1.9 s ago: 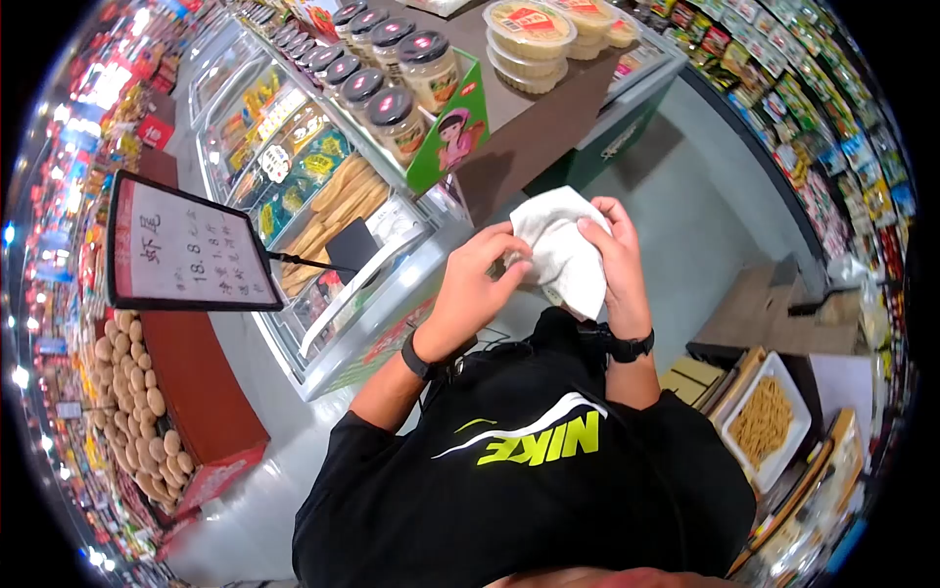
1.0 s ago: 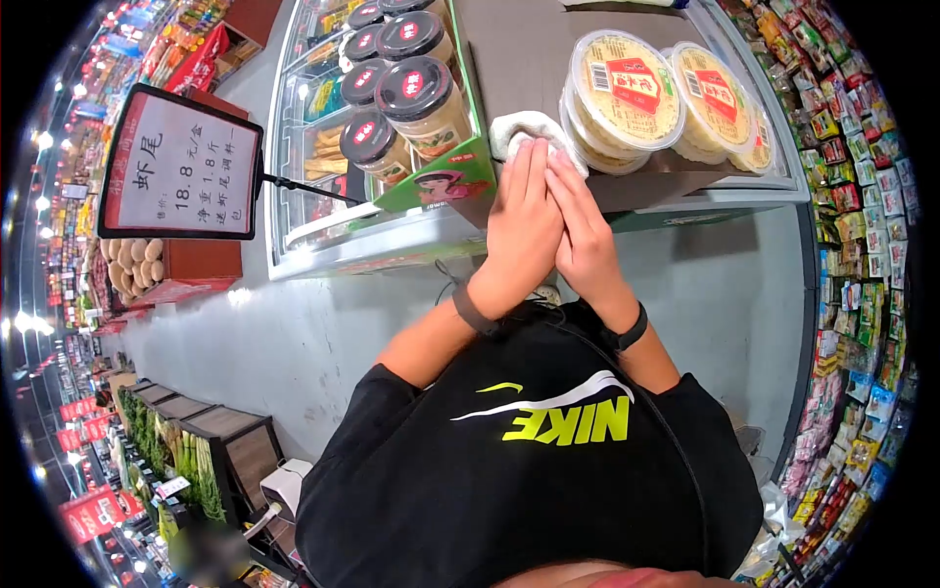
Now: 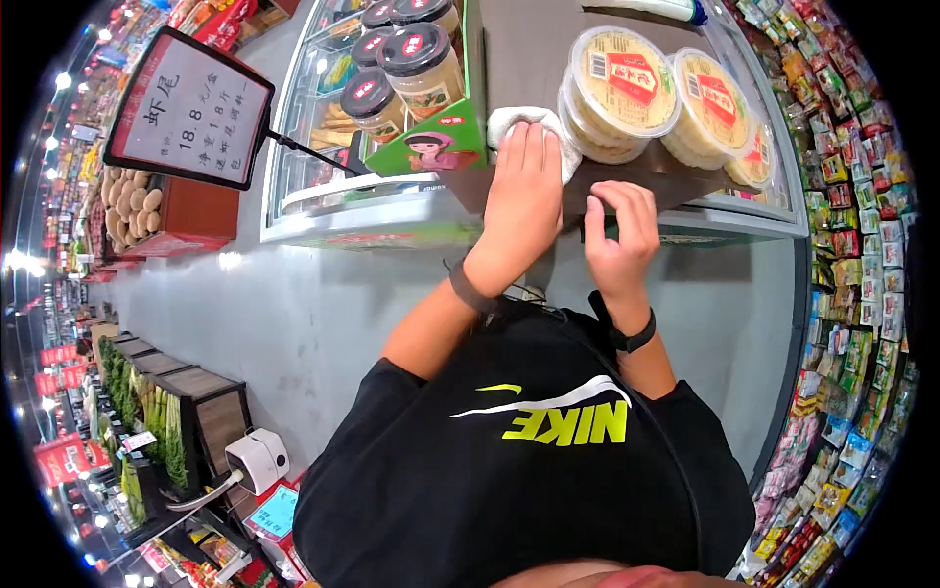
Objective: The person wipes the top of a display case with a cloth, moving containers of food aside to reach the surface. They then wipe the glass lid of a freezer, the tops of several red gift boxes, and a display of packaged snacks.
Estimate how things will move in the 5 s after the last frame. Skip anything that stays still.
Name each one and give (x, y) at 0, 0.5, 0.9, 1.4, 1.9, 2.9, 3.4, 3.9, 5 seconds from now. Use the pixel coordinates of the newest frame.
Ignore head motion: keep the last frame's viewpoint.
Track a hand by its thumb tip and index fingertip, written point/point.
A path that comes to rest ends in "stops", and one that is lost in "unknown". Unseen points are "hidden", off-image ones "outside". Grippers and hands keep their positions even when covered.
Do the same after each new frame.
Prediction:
stack of round food tubs: (618, 93) (616, 80) (606, 47) (596, 20) stops
single round food tub: (754, 159) (754, 159) (754, 159) (754, 159) (754, 159) (754, 159) (736, 118) (732, 95) (732, 95)
right hand: (595, 197)/(598, 181) (585, 141)/(599, 141) (588, 118)/(602, 95) (582, 118)/(575, 76) (691, 172)/(699, 172) (675, 145)/(692, 122) (730, 155)/(756, 151) (735, 149)/(739, 151) (571, 171)/(567, 129)

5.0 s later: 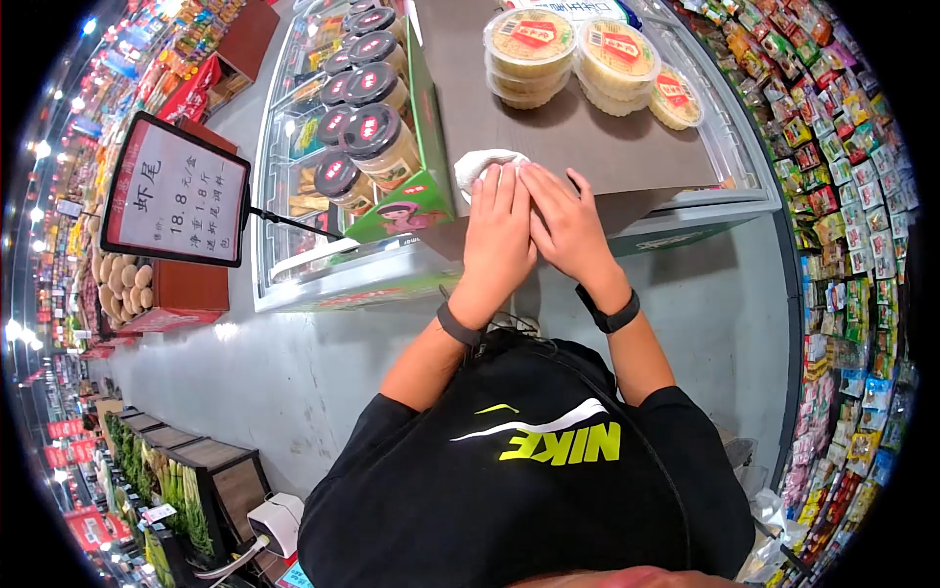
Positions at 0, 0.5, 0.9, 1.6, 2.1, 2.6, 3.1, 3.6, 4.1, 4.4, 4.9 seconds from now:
white cloth: (491, 168) (488, 170) (536, 167) (684, 156) (649, 146) (492, 159) (575, 138) (674, 145) (661, 145) (574, 145) (488, 159)
left hand: (525, 216)/(521, 169) (525, 219)/(516, 169) (576, 202)/(576, 160) (707, 192)/(707, 158) (657, 184)/(652, 144) (502, 198)/(482, 163) (594, 178)/(579, 140) (689, 181)/(691, 146) (656, 185)/(660, 153) (571, 194)/(568, 157) (500, 216)/(480, 180)
right hand: (532, 210)/(522, 172) (537, 198)/(523, 166) (592, 188)/(582, 157) (718, 203)/(714, 163) (658, 192)/(656, 141) (512, 208)/(491, 158) (597, 181)/(590, 139) (683, 195)/(695, 153) (651, 190)/(665, 145) (570, 193)/(575, 145) (503, 208)/(487, 165)

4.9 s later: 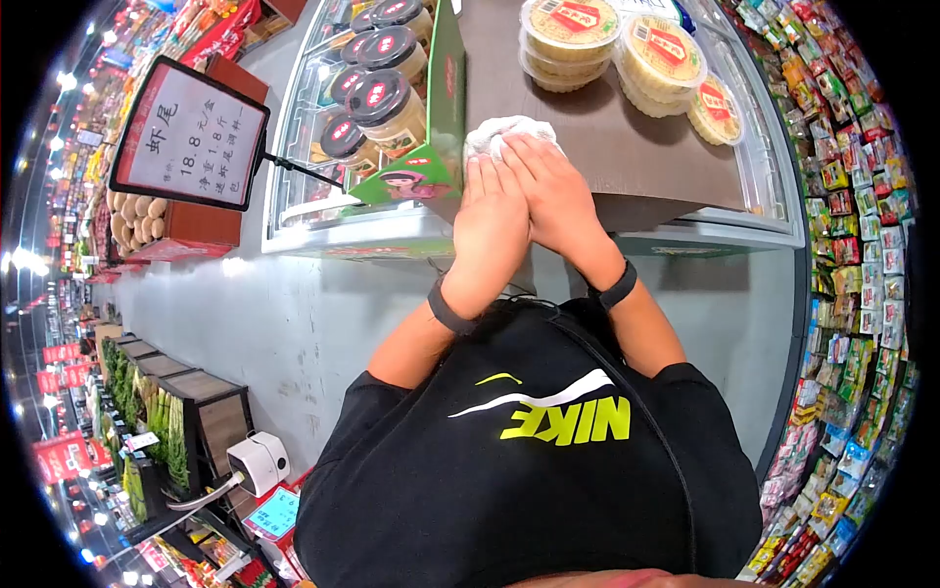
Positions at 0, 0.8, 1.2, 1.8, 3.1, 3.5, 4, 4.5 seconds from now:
white cloth: (508, 138) (668, 176) (709, 189) (610, 187) (648, 212) (669, 218) (528, 218) (469, 222)
left hand: (512, 198)/(497, 158) (656, 206)/(663, 192) (705, 213)/(710, 206) (592, 214)/(600, 201) (610, 242)/(636, 219) (633, 251)/(658, 224) (509, 251)/(520, 222) (457, 246)/(465, 229)
right hand: (516, 191)/(505, 144) (667, 228)/(672, 198) (710, 222)/(718, 216) (611, 215)/(616, 213) (655, 228)/(657, 222) (670, 230)/(675, 221) (538, 227)/(543, 223) (484, 231)/(486, 228)

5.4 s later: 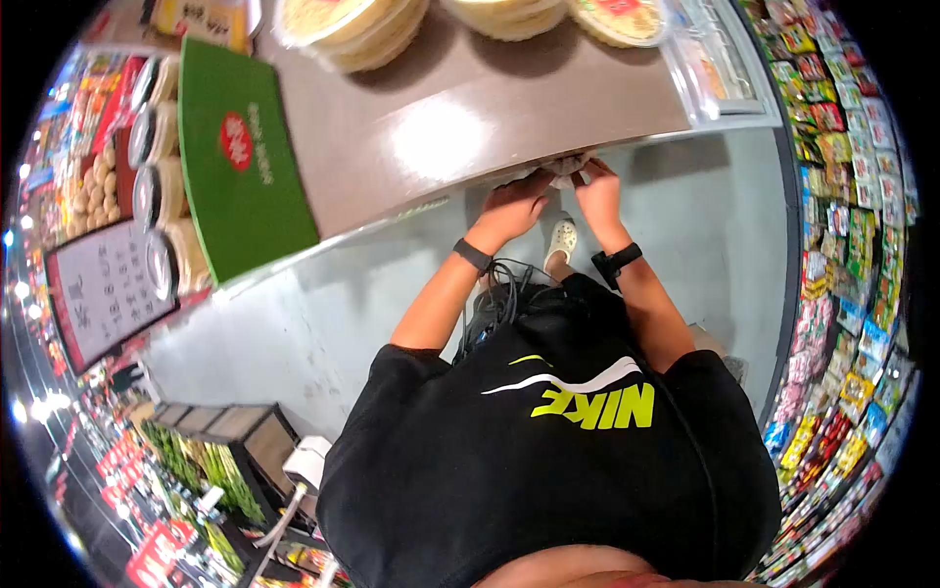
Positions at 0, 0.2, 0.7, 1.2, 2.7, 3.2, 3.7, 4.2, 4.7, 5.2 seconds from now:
white cloth: (564, 168) (523, 180) (373, 230) (358, 233) (420, 173) (536, 178) (539, 156) (512, 127) (461, 130) (423, 111)
left hand: (544, 197)/(552, 170) (506, 206)/(510, 179) (374, 252)/(360, 225) (363, 260)/(360, 230) (403, 221)/(344, 182) (474, 199)/(466, 175) (490, 184)/(494, 139) (328, 192)/(336, 162) (455, 155)/(431, 113) (407, 112)/(380, 89)
right hand: (574, 169)/(573, 158) (533, 177)/(536, 171) (382, 230)/(388, 219) (370, 240)/(373, 226) (449, 163)/(444, 143) (552, 126)/(524, 126) (572, 167)/(549, 107) (628, 88)/(608, 52) (487, 190)/(483, 131) (436, 141)/(429, 82)

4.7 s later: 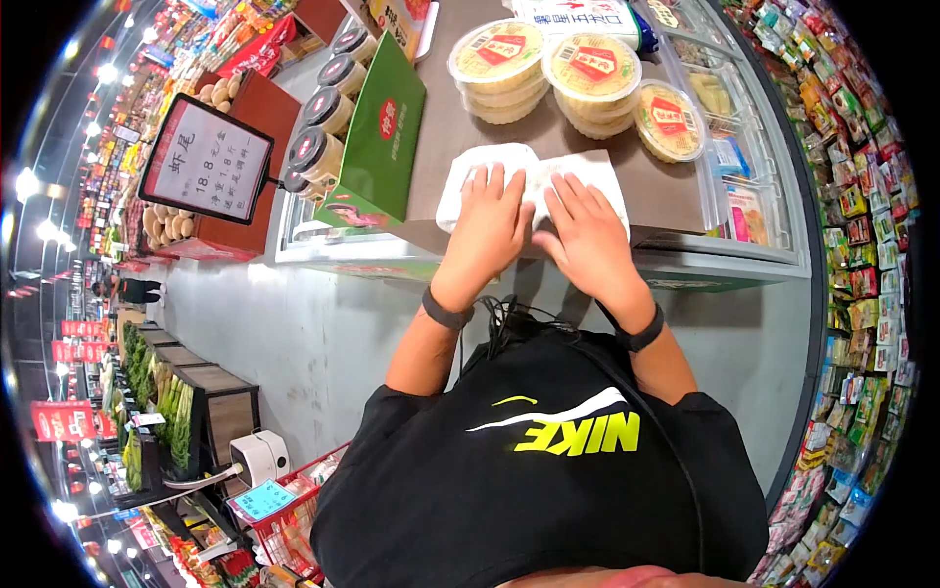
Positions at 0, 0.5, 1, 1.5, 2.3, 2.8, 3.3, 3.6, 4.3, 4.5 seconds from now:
white cloth: (535, 185) (514, 168) (514, 184) (534, 199) (508, 196) (510, 198) (509, 201) (516, 201) (525, 202) (527, 203)
stack of round food tubs: (592, 81) (592, 81) (592, 81) (592, 81) (607, 85) (603, 91) (621, 127) (628, 137) stops
left hand: (525, 201)/(520, 166) (503, 164)/(491, 141) (493, 203)/(485, 174) (520, 216)/(514, 184) (496, 227)/(487, 193) (497, 227)/(486, 193) (476, 225)/(484, 203) (468, 222)/(480, 207) stops
right hand: (537, 234)/(549, 192) (515, 191)/(526, 149) (525, 225)/(520, 190) (602, 157)/(616, 145) (624, 125)/(618, 138) (625, 131)/(621, 145) (649, 168)/(645, 185) (666, 174)/(658, 191) (668, 170)/(665, 183) (673, 166)/(667, 174)

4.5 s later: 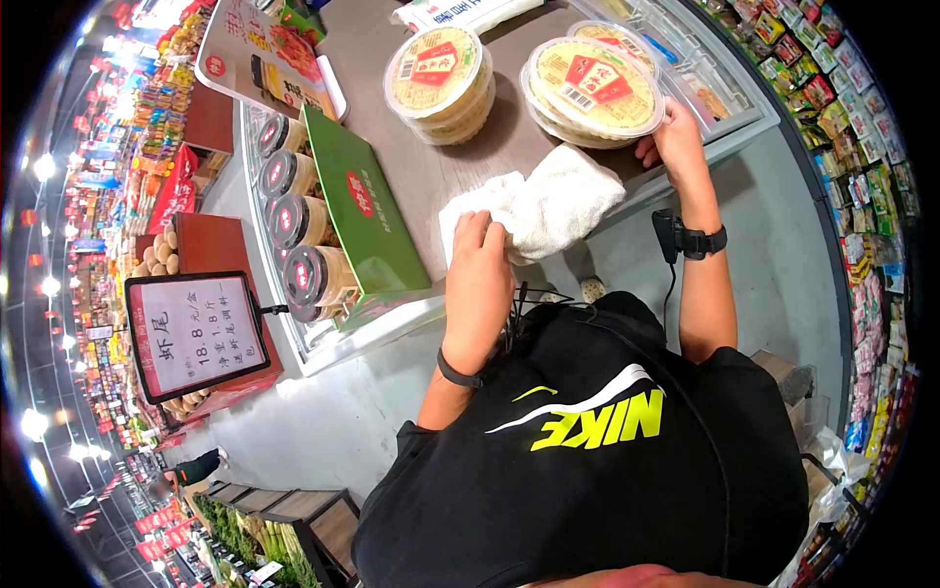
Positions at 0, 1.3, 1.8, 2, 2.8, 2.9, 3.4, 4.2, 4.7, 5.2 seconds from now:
white cloth: (538, 206) (532, 208) (528, 209) (526, 210) (526, 217) (523, 223) (498, 283) (491, 278) (510, 282) (611, 319)
stack of round food tubs: (439, 84) (439, 84) (439, 84) (439, 84) (439, 84) (439, 84) (439, 84) (446, 84) (459, 141) (464, 147)
stack of round food tubs: (592, 93) (573, 104) stops
single round food tub: (617, 40) (615, 54) (620, 51) (621, 54) (663, 110) stops
left hand: (495, 246)/(499, 230) (495, 248)/(498, 229) (495, 249)/(498, 230) (495, 249)/(496, 229) (494, 252)/(495, 234) (493, 260)/(492, 245) (480, 310)/(474, 298) (473, 304)/(466, 290) (507, 307)/(501, 294) (602, 313)/(598, 293)
right hand: (642, 98)/(638, 108) (647, 75)/(641, 97) (644, 68)/(640, 88) (650, 74)/(648, 95) (695, 131)/(687, 154) (672, 143)/(666, 168) (481, 166)/(485, 162) (471, 114)/(471, 127) (496, 178)/(504, 198) (598, 236)/(597, 249)

